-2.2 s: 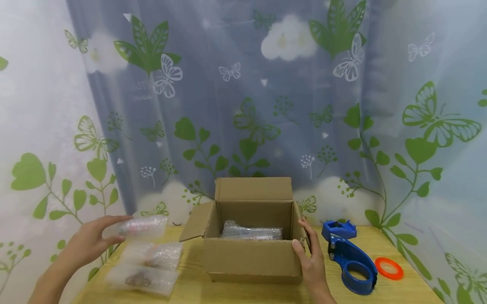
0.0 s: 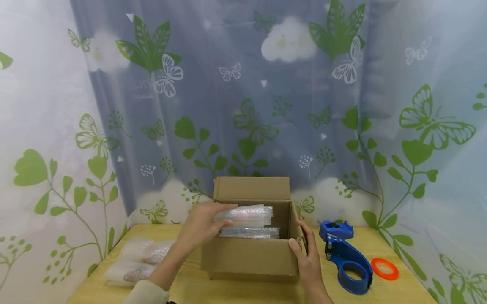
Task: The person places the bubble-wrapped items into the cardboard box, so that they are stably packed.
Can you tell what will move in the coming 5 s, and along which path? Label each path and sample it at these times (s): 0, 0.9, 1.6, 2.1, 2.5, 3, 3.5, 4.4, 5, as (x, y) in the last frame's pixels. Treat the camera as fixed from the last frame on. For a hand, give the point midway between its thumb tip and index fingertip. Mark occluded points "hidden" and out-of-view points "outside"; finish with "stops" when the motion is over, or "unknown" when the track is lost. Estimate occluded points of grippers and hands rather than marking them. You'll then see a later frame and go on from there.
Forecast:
bubble-wrapped pink item: (245, 215) (255, 221) hidden hidden hidden hidden hidden hidden hidden
bubble-wrapped dark brown item: (135, 274) (135, 274) (135, 274) (135, 274) (135, 274) (135, 274) (135, 274) (146, 276) (141, 253)
left hand: (237, 212) (248, 215) (248, 218) (236, 205) (189, 211) (159, 239) (151, 257) (152, 267) (142, 250)

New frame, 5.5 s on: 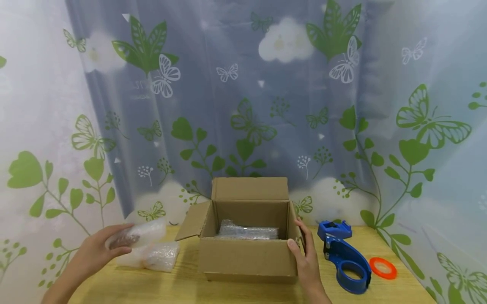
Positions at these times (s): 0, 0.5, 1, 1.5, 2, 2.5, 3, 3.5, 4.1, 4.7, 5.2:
bubble-wrapped dark brown item: (137, 236) (149, 221) (188, 210) (222, 205) (244, 211) (253, 216) (255, 219) (249, 232) stops
left hand: (139, 234) (152, 220) (186, 210) (217, 204) (239, 207) (248, 211) (252, 213) (245, 208) (210, 204) (177, 212) (162, 230)

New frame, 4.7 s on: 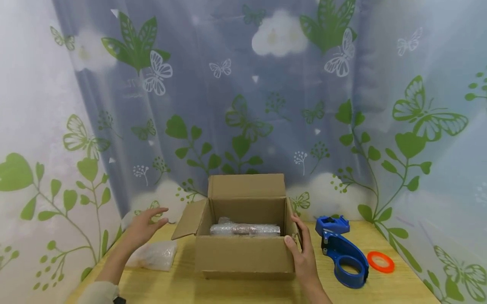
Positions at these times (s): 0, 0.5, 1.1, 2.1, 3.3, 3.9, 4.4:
bubble-wrapped orange item: (150, 255) (150, 255) (152, 255) (154, 261) (155, 207) (191, 199) (218, 197)
left hand: (173, 211) (159, 230) (155, 247) (154, 261) (155, 208) (188, 199) (215, 197)

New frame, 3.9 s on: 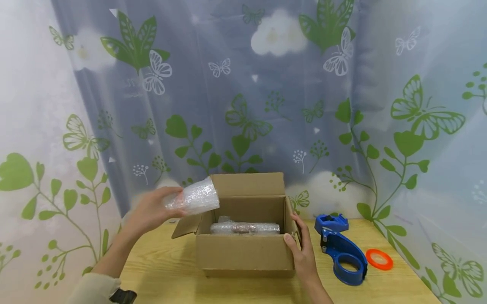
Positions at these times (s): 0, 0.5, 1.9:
bubble-wrapped orange item: (192, 198) (218, 196) (249, 217)
left hand: (188, 199) (215, 196) (248, 208)

